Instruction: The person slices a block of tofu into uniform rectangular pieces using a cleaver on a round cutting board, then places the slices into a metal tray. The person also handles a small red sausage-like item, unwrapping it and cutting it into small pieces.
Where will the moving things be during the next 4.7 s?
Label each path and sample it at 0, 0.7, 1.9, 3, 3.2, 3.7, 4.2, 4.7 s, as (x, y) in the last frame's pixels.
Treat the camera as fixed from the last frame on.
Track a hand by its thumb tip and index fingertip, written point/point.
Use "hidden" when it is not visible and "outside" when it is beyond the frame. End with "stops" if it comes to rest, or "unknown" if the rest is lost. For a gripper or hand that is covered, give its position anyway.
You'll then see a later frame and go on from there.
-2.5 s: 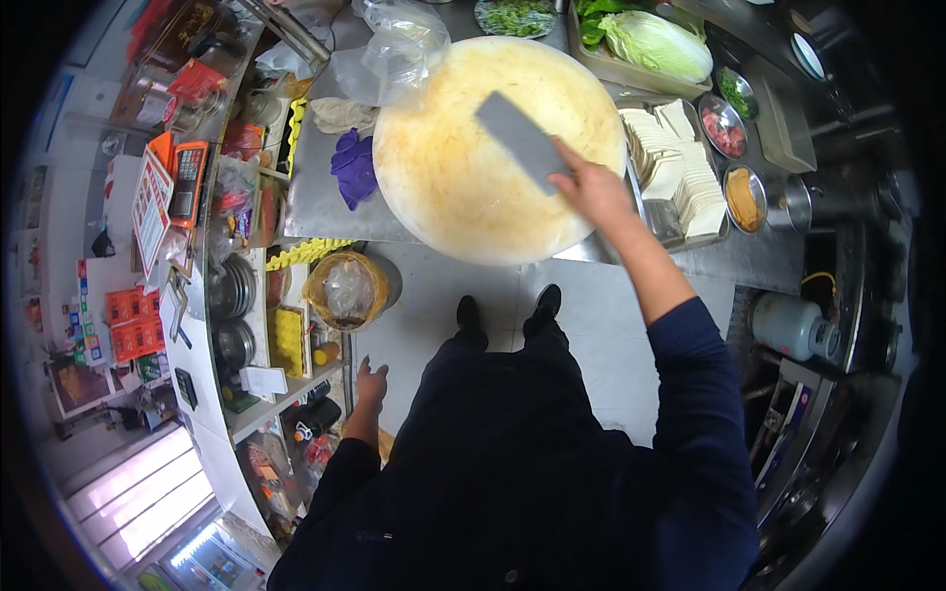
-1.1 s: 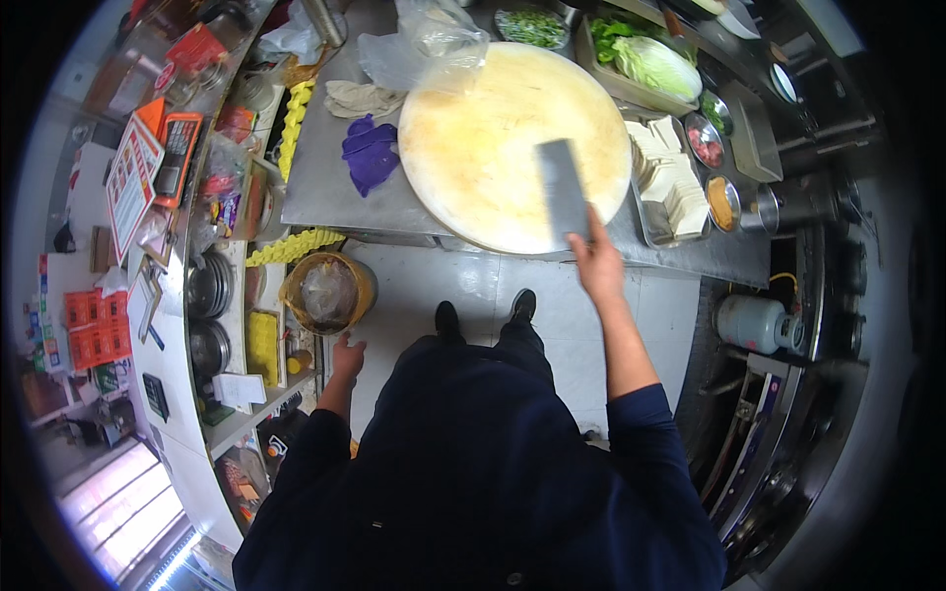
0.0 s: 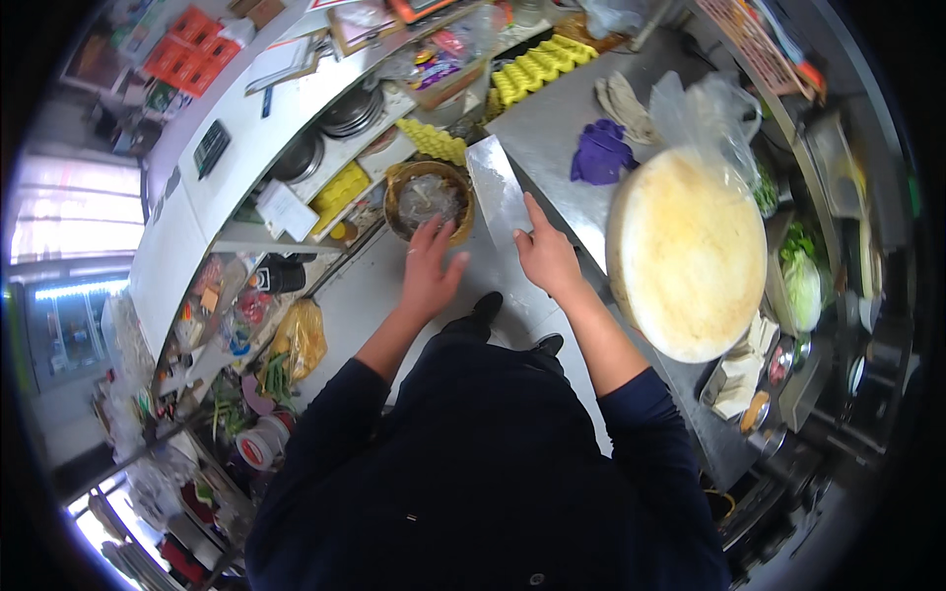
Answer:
steel cleaver with wooden handle: (498, 188) (464, 200) (720, 259) (454, 189) (458, 195) (706, 344) (651, 316) (653, 285)
left hand: (461, 258)/(449, 225) (417, 175)/(427, 159) (376, 174)/(373, 181) (439, 218)/(448, 191) (415, 188)/(421, 166) (382, 161)/(383, 162) (394, 174)/(391, 178) (380, 196)/(380, 200)
right hand: (519, 235)/(531, 196) (498, 226)/(496, 195) (715, 296)/(733, 281) (478, 212)/(477, 188) (493, 219)/(488, 192) (687, 378)/(706, 368) (625, 363)/(660, 344) (627, 324)/(664, 309)

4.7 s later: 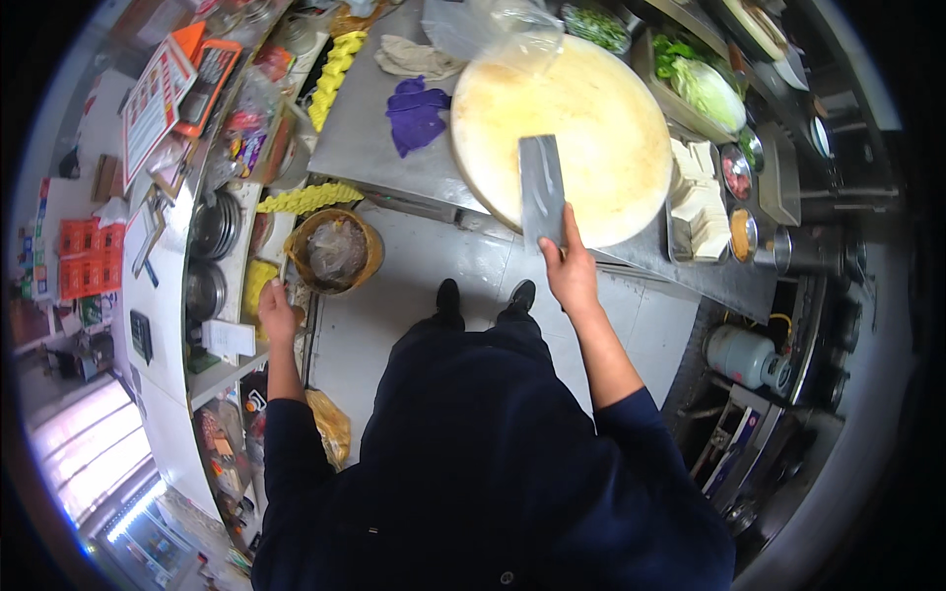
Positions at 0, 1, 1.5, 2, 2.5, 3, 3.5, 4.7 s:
steel cleaver with wooden handle: (542, 192) (316, 263) (537, 213) (627, 248) (619, 254) (328, 167) (435, 207) hidden
purple cleaning cloth: (417, 114) (417, 114) (417, 114) (417, 114) (428, 110) (349, 167) (393, 235) hidden
left hand: (276, 282)/(280, 284) (282, 271)/(273, 251) (295, 259)/(285, 258) (317, 195)/(299, 182) (436, 122)/(431, 112) (313, 162)/(294, 117) (390, 167)/(428, 159) (650, 359)/(662, 356)
right hand: (543, 244)/(570, 206) (352, 274)/(345, 240) (558, 271)/(568, 233) (626, 308)/(643, 279) (614, 320)/(624, 304) (352, 276)/(364, 246) (473, 263)/(474, 278) (722, 349)/(704, 348)

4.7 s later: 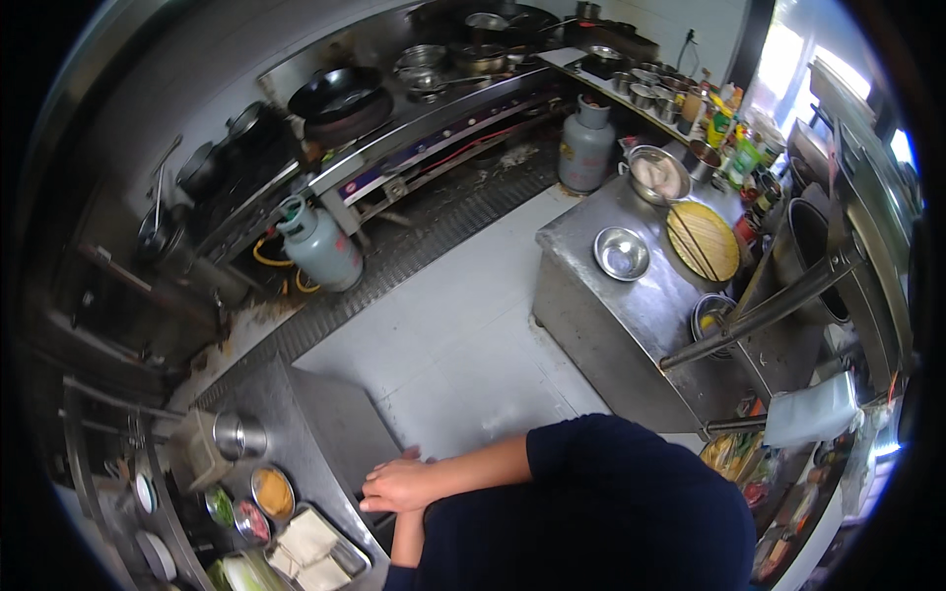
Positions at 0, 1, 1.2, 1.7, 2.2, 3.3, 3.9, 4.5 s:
left hand: (432, 462)/(416, 447) (371, 339)/(378, 333) (366, 315)/(370, 312) (415, 242)/(419, 241) (414, 218)/(405, 223) (524, 135)/(525, 139) (517, 132)/(521, 136) (512, 130)/(514, 132)
right hand: (364, 509)/(380, 498) (581, 343)/(573, 351) (587, 341)/(578, 346) (488, 189)/(494, 196) (515, 185)/(523, 198) (637, 101)/(642, 104) (647, 94)/(652, 95) (648, 93)/(651, 96)

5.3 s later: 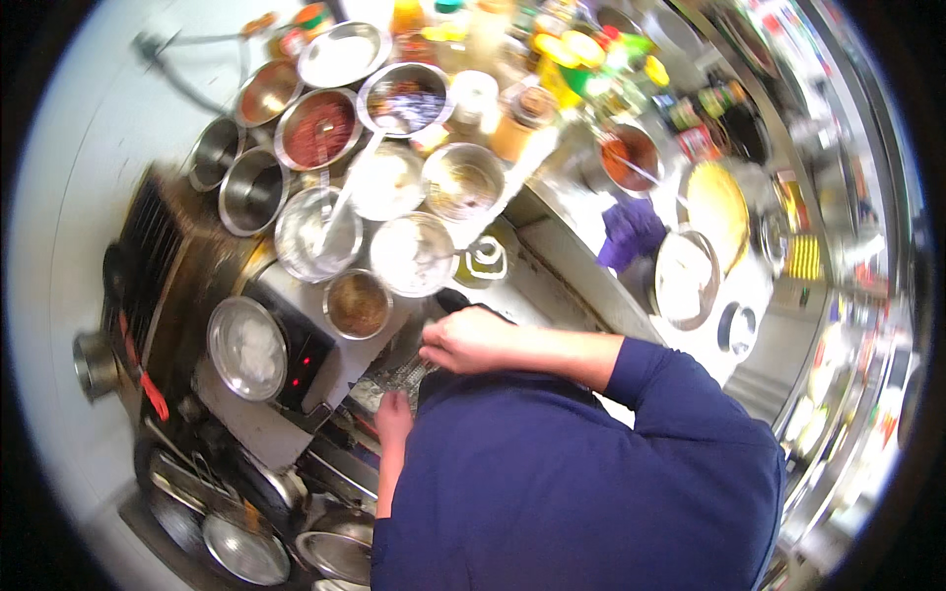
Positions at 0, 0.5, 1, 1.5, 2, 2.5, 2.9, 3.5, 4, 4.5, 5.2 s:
pair of long dark chopsticks: (738, 252) (738, 252) (738, 252) (728, 255) (691, 267) (281, 363) (274, 343) (272, 318) (275, 316) (270, 323) (288, 324)
left hand: (402, 392)/(402, 395) (476, 354)/(476, 340) (475, 330)/(469, 319) (449, 427)/(438, 425) (429, 406)/(426, 405) (447, 441)/(445, 439) (443, 440)/(442, 438) (291, 419)/(271, 419) (253, 353)/(240, 340) (241, 357)/(232, 345) (271, 372)/(263, 360)
right hand: (427, 358)/(445, 351) (609, 384)/(607, 379) (716, 290)/(723, 260) (768, 215)/(762, 214) (763, 289)/(700, 233) (263, 353)/(272, 347) (256, 334)/(266, 331) (253, 306)/(261, 305) (265, 302)/(266, 304) (260, 307)/(262, 308) (281, 312)/(284, 311)

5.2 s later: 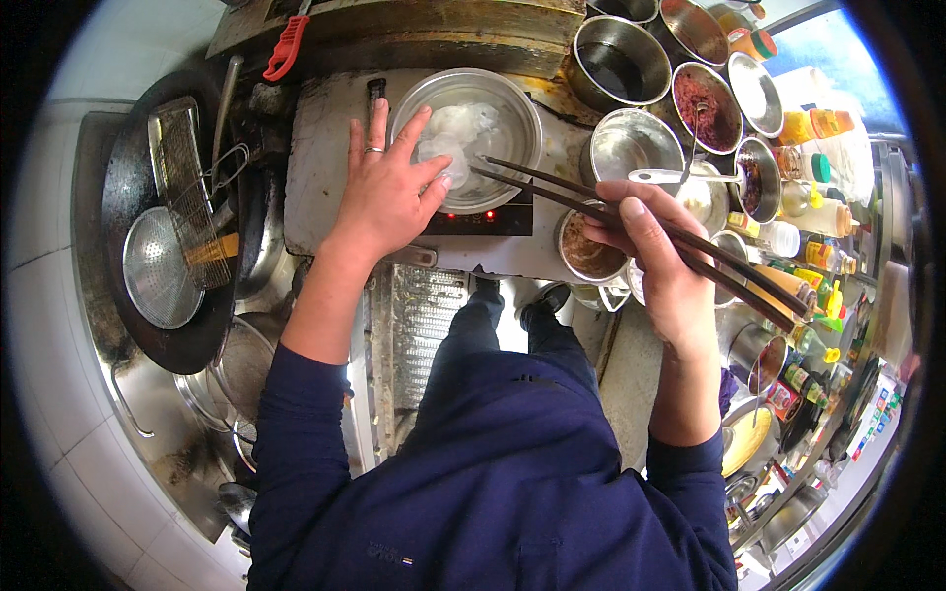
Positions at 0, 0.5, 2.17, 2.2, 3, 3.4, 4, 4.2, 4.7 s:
pair of long dark chopsticks: (643, 230) (647, 235) (686, 538) (682, 542) (713, 443) (707, 460) (714, 455) stops
steel bowl of pork belly: (699, 458) (699, 458) (699, 458) (699, 458) (685, 420) (694, 444) (693, 430) stops
empty shallow steel bowl: (665, 508) (665, 508) (665, 508) (665, 508) (665, 508) (665, 508) (665, 508) (665, 508) (637, 515)
left hand: (445, 181)/(444, 160) (424, 164)/(421, 142) (565, 377)/(578, 363) (577, 382)/(593, 369) (702, 343)/(706, 339) (672, 392)/(672, 386) (664, 388)/(666, 380) (662, 397)/(658, 388) (656, 414)/(656, 399)
right hand: (630, 203)/(603, 191) (634, 207)/(605, 193) (680, 559)/(689, 542) (678, 558)/(686, 541) (691, 450)/(697, 448) (687, 474)/(703, 473) (595, 512)/(593, 507) (633, 501)/(625, 496) (606, 503)/(599, 503)

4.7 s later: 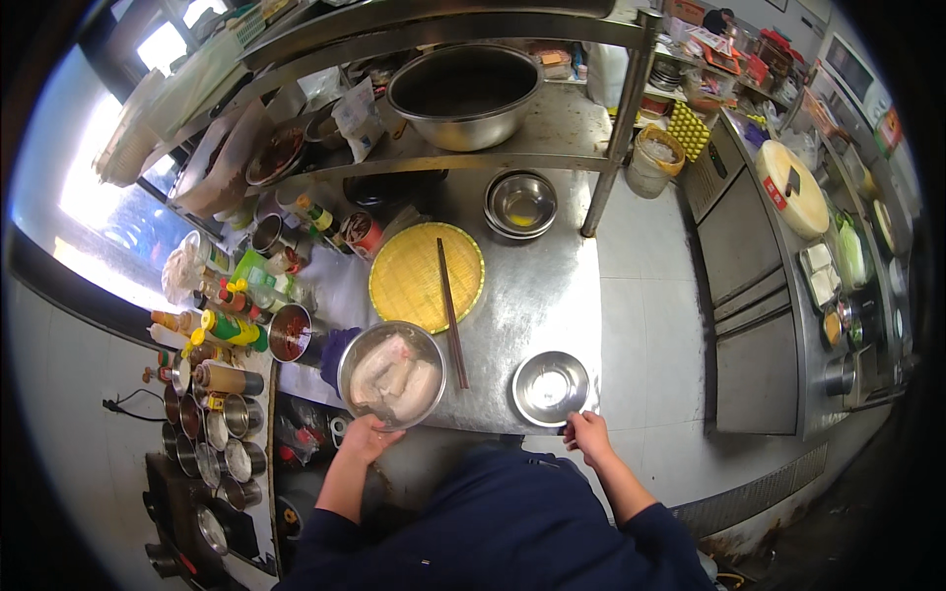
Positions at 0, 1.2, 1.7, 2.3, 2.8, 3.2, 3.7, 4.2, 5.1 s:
steel bowl of pork belly: (392, 375) (521, 302) (490, 289) (479, 316) hidden hidden hidden hidden hidden
empty shallow steel bowl: (551, 389) (509, 402) (509, 402) hidden hidden hidden hidden hidden hidden
left hand: (380, 423)/(387, 411) (496, 349)/(501, 338) (477, 321)/(481, 316) (587, 325)/(577, 333) (633, 208)/(620, 189) (589, 208)/(583, 210) (713, 105)/(706, 102) (711, 91)/(711, 91) (702, 99)/(699, 100)
right hand: (569, 414)/(568, 424) (618, 534)/(609, 545) (675, 480)/(669, 488) (713, 390)/(711, 403) (749, 257)/(743, 262) (757, 158)/(752, 158) (765, 138)/(762, 137) (712, 103)/(710, 102) (704, 105)/(703, 107)

